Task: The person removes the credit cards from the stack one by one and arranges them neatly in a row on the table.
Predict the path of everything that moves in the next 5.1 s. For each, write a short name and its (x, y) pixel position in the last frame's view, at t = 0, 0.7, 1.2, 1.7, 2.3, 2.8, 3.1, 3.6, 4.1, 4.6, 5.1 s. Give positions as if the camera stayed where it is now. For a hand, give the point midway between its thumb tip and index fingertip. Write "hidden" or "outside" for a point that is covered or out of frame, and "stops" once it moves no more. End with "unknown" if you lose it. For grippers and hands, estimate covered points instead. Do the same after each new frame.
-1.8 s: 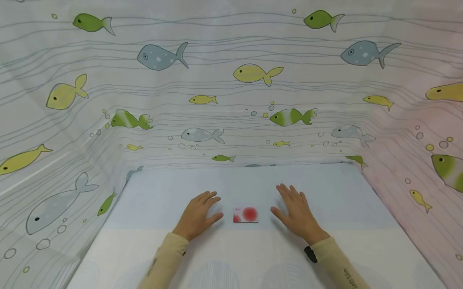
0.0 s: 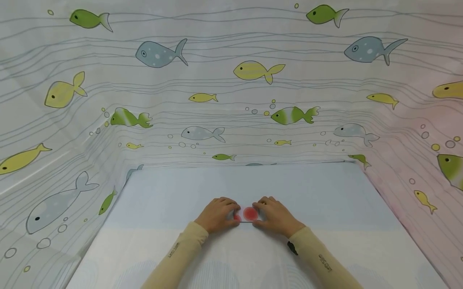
white card with red circles: (246, 214) (246, 214) (246, 213) (242, 213) (233, 219) (217, 226) (205, 225) (189, 230) (175, 228) (163, 231) (159, 241)
left hand: (235, 216) (235, 215) (234, 214) (232, 213) (222, 220) (207, 227) (194, 226) (178, 231) (162, 230) (150, 232) (148, 243)
right hand: (249, 216) (249, 216) (249, 215) (245, 216) (236, 222) (220, 229) (209, 228) (193, 232) (176, 230) (165, 232) (162, 242)

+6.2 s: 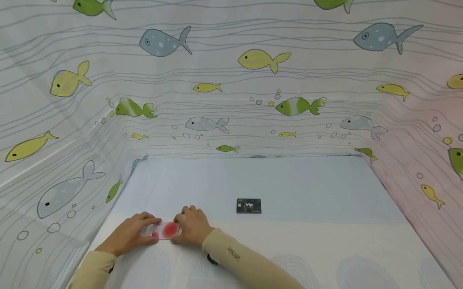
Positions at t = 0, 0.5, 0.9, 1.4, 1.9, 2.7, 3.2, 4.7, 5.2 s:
white card with red circles: (166, 230) (166, 232) (155, 234) stops
left hand: (154, 232) (154, 232) (156, 229) (168, 221) (182, 212) (206, 206) (218, 203) (237, 206) (237, 205)
right hand: (168, 233) (169, 232) (169, 229) (174, 221) (191, 213) (232, 198) (245, 199) (251, 205) (251, 206)

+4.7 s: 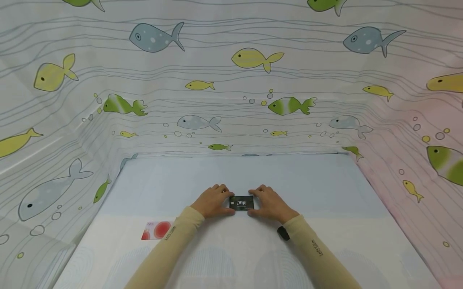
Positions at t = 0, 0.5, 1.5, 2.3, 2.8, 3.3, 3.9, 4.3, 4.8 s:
black VIP card: (242, 203) (241, 203) (241, 203) (236, 201) (229, 205) (222, 205) (209, 203) (200, 208) (192, 210)
left hand: (230, 204) (230, 204) (229, 203) (224, 203) (218, 207) (211, 208) (198, 207) (188, 211) (180, 213)
right hand: (244, 203) (244, 204) (244, 205) (239, 204) (234, 207) (227, 207) (214, 207) (204, 211) (196, 213)

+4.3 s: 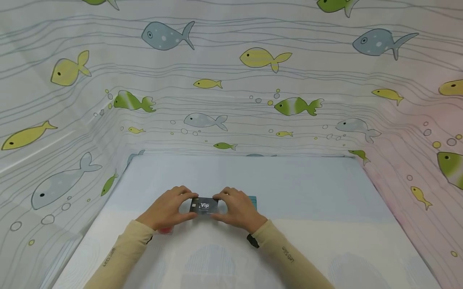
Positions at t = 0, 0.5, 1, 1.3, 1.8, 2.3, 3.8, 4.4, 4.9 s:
black VIP card: (204, 206) (197, 207) (192, 210) (191, 215) (191, 222) (192, 222) (190, 226) (196, 225) (196, 225)
left hand: (192, 208) (184, 210) (177, 212) (177, 218) (177, 224) (177, 226) (176, 227) (187, 217) (198, 211)
right hand: (208, 208) (200, 210) (194, 213) (193, 219) (192, 224) (193, 227) (194, 228) (202, 223) (222, 209)

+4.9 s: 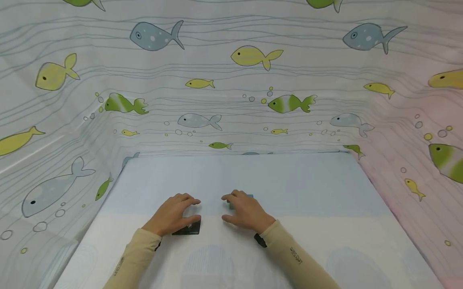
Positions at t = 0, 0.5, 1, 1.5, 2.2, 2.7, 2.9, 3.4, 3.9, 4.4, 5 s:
left hand: (195, 212) (206, 208) (221, 204) (227, 204) (229, 204) (229, 204) (229, 204) (228, 204) (230, 202) (228, 204) (225, 206)
right hand: (219, 210) (239, 200) (245, 204) (245, 205) (244, 203) (243, 204) (243, 205) (243, 205) (244, 205) (242, 206) (240, 208)

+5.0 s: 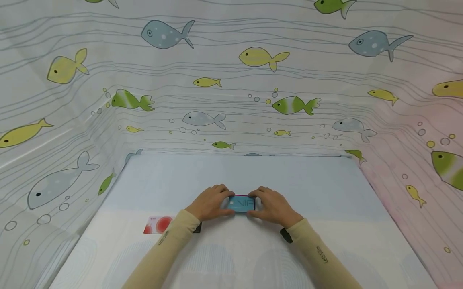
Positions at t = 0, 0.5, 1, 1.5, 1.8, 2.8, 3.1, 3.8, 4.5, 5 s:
blue VIP card: (242, 203) (241, 204) (237, 206) (231, 210) (229, 211) (221, 220) (218, 223) stops
left hand: (230, 205) (229, 205) (225, 207) (219, 211) (217, 212) (208, 222) stops
right hand: (244, 207) (243, 207) (241, 209) (235, 213) (233, 214) (224, 224) (222, 226) (221, 225) (222, 225) (231, 219)

